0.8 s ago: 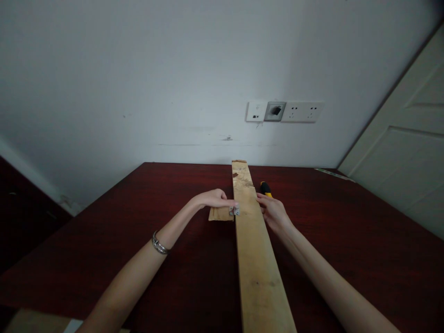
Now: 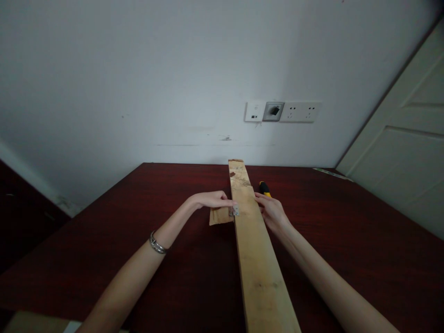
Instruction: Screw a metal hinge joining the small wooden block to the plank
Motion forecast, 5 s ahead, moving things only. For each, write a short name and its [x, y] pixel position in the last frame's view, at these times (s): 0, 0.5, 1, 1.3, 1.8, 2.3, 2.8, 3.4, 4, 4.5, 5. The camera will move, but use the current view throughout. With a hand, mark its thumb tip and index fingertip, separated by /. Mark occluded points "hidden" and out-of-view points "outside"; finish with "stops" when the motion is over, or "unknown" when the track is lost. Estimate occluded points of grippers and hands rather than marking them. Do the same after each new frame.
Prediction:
wooden plank with hinged block: [251, 227] [253, 226] [284, 223] [317, 224] [351, 226] [346, 227] [343, 227] stops
left hand: [237, 206]/[228, 210] [222, 207]/[228, 203] [244, 198]/[245, 194] [270, 194]/[270, 189] [301, 195]/[297, 190] [300, 199]/[297, 195] [307, 209]/[302, 203] [308, 223]/[299, 203] [309, 223]/[299, 201] [308, 224]/[300, 201] [297, 198]/[295, 187]
right hand: [253, 199]/[252, 193] [253, 197]/[252, 194] [277, 192]/[275, 191] [305, 191]/[302, 191] [335, 196]/[335, 197] [333, 199]/[332, 201] [329, 199]/[329, 200] [329, 200]/[326, 199] [320, 200]/[323, 204] [322, 203]/[328, 205] [316, 192]/[314, 189]

